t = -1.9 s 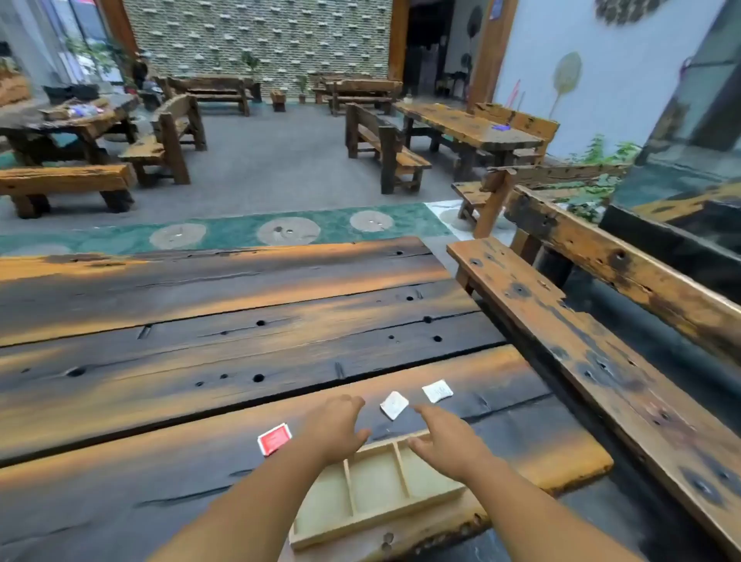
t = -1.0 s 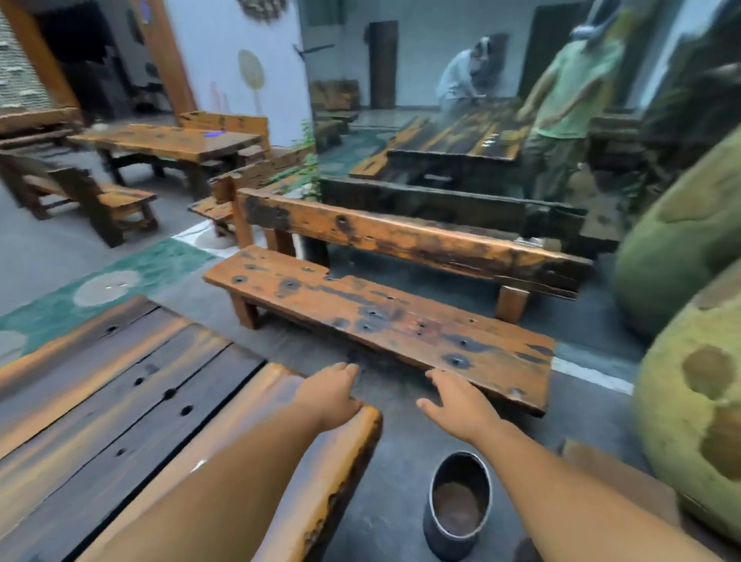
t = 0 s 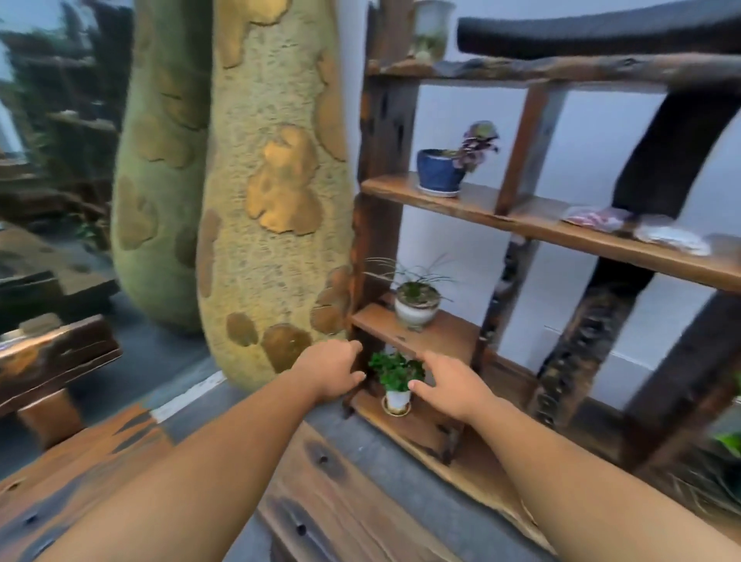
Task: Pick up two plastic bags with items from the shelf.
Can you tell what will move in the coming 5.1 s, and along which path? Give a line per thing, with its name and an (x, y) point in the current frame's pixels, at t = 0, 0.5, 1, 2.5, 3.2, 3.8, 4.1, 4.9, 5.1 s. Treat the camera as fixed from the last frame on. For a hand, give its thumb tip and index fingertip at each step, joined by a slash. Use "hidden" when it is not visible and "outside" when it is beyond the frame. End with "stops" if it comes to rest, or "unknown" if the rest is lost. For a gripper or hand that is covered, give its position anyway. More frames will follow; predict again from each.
clear zip bag for red packets: (596, 217) (596, 217) (596, 217) (596, 217) (593, 224) (609, 187) (625, 161) (537, 161) (503, 169)
clear zip bag of white packets: (670, 235) (670, 235) (670, 235) (670, 235) (673, 246) (688, 194) (703, 167) (638, 168) (603, 169)
bunch of red packets: (594, 218) (594, 218) (594, 218) (594, 218) (592, 225) (605, 195) (618, 171) (532, 173) (499, 184)
left hand: (364, 372)/(355, 350) (521, 349)/(512, 329) (566, 305)/(561, 287) (640, 196)/(621, 198) (623, 202)/(607, 206) (645, 148)/(627, 159) (665, 118)/(645, 128) (595, 115)/(556, 129) (554, 119)/(522, 131)
right hand: (409, 382)/(420, 356) (575, 358)/(577, 346) (622, 321)/(631, 317) (660, 209)/(670, 206) (658, 215)/(667, 223) (685, 156)/(701, 170) (709, 122)/(728, 138) (627, 105)/(655, 128) (588, 105)/(614, 127)

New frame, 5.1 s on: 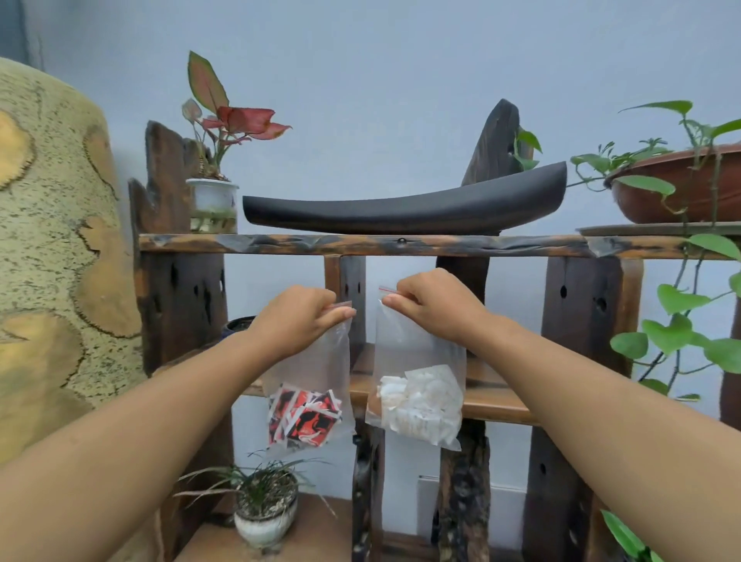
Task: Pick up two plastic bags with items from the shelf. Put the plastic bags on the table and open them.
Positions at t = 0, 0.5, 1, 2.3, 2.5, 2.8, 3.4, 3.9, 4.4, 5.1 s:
clear zip bag for red packets: (307, 388) (138, 497) hidden hidden hidden hidden hidden hidden hidden hidden
clear zip bag of white packets: (418, 380) (319, 434) outside hidden hidden hidden hidden hidden hidden hidden
bunch of red packets: (304, 417) (132, 549) hidden hidden hidden hidden hidden hidden hidden hidden
left hand: (354, 309)/(324, 325) (209, 371)/(156, 410) unknown
right hand: (382, 294)/(413, 315) (265, 347)/(305, 367) outside unknown

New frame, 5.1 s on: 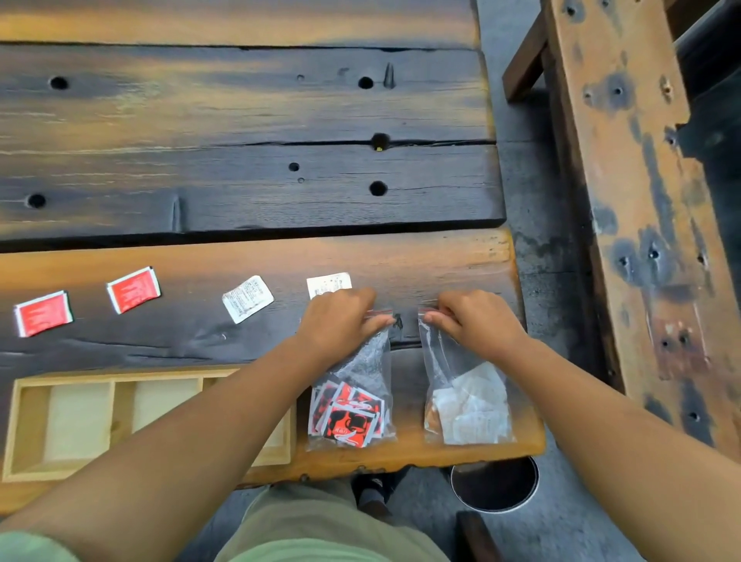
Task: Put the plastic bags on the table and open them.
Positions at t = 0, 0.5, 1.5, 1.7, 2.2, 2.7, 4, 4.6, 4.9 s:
clear zip bag for red packets: (352, 388) (350, 386) (349, 387) (361, 389) (348, 409) (304, 479) outside outside outside
bunch of red packets: (347, 414) (346, 418) (353, 424) (365, 423) (363, 449) (328, 524) outside outside outside
left hand: (392, 316)/(363, 309) (367, 324)/(343, 302) (365, 435)/(327, 386) (358, 421)/(321, 381) (354, 432)/(340, 415) (315, 508)/(299, 504) outside outside outside
right hand: (424, 313)/(452, 317) (415, 322)/(426, 308) (368, 422)/(398, 374) (370, 420)/(395, 391) (380, 434)/(379, 431) (345, 504)/(344, 489) outside/(4, 531) outside outside

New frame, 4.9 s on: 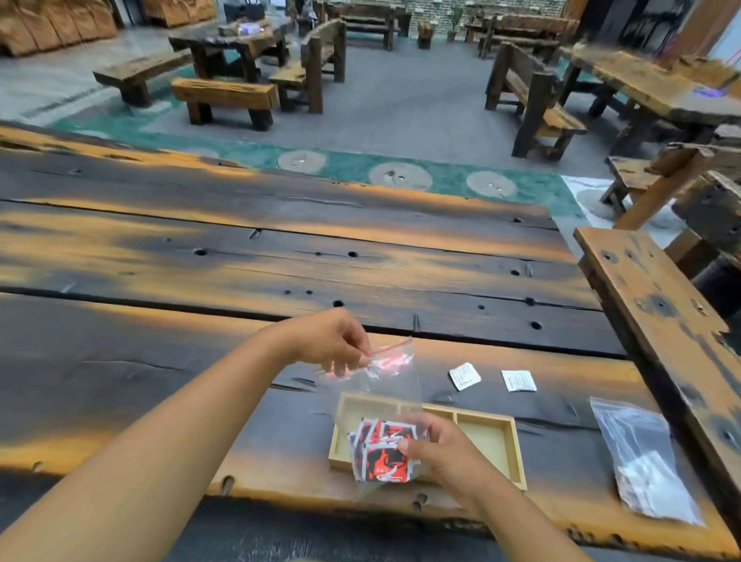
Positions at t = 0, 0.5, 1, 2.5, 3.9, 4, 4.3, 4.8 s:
clear zip bag for red packets: (376, 415) (373, 408) (382, 436) (388, 451) (394, 458) (395, 460) (396, 456) (401, 441)
left hand: (365, 359)/(366, 366) (378, 391)/(376, 393) (400, 434)/(393, 414) (394, 414)/(398, 436) (402, 403)/(407, 431) (415, 408)/(409, 434) (410, 400)/(407, 428) (403, 390)/(402, 412)
right hand: (397, 446)/(391, 425) (396, 400)/(401, 411) (384, 410)/(376, 427) (396, 444)/(396, 454) (399, 429)/(390, 442) (400, 432)/(390, 442) (397, 417)/(385, 436) (414, 406)/(419, 419)

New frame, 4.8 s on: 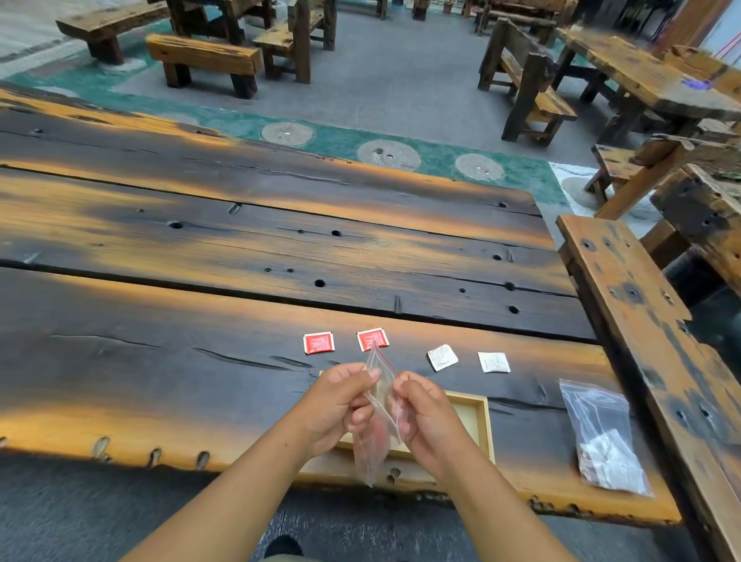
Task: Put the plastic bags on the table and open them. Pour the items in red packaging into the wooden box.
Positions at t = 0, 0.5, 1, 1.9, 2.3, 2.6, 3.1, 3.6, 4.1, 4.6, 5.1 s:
clear zip bag for red packets: (376, 419) (381, 403) (388, 377) (357, 319) (365, 345) (377, 360) (373, 407) (349, 424) (350, 428) stops
bunch of red packets: hidden (380, 414) (393, 399) (345, 345) (377, 395) (420, 418) (415, 469) (356, 469) (346, 453) (336, 442) (341, 432)
left hand: (380, 370)/(378, 392) (353, 369)/(329, 382) (350, 366)/(356, 341) (382, 278)/(383, 262) (370, 291)/(391, 274) (385, 308)/(405, 295) (356, 349)/(394, 358) (324, 376)/(373, 391) (335, 387)/(376, 407) (328, 390)/(370, 405) (335, 382)/(372, 402)
right hand: (391, 386)/(394, 399) (424, 366)/(437, 381) (420, 342)/(429, 360) (391, 231)/(406, 262) (406, 321)/(403, 295) (397, 400)/(378, 374) (391, 435)/(379, 442) (359, 444)/(349, 458) stops

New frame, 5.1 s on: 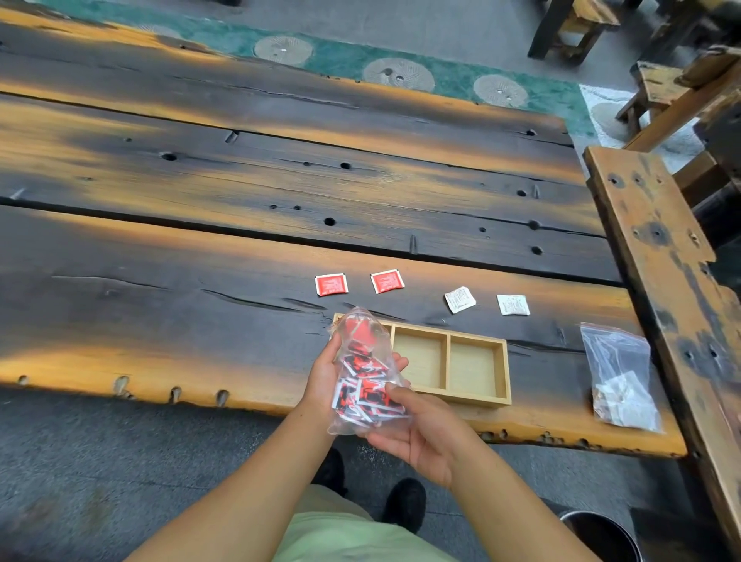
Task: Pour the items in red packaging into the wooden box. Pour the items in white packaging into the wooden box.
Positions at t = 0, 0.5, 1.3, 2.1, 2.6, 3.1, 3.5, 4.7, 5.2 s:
clear zip bag for red packets: (367, 373) (366, 371) (373, 365) (377, 400) (377, 383) (402, 347) (438, 347) (564, 362) (549, 369)
bunch of red packets: (367, 380) (364, 370) (358, 335) stops
left hand: (353, 326)/(390, 345) (345, 327)/(387, 345) (351, 326)/(390, 348) (356, 356)/(401, 386) (356, 340)/(402, 364) (387, 295)/(419, 311) (441, 304)/(439, 300) (536, 339)/(536, 345) (517, 340)/(506, 340)
right hand: (378, 388)/(368, 396) (380, 380)/(367, 388) (385, 372)/(375, 387) (389, 409)/(372, 433) (388, 401)/(374, 414) (414, 377)/(406, 376) (478, 346)/(466, 357) (590, 356)/(594, 367) (574, 353)/(586, 360)

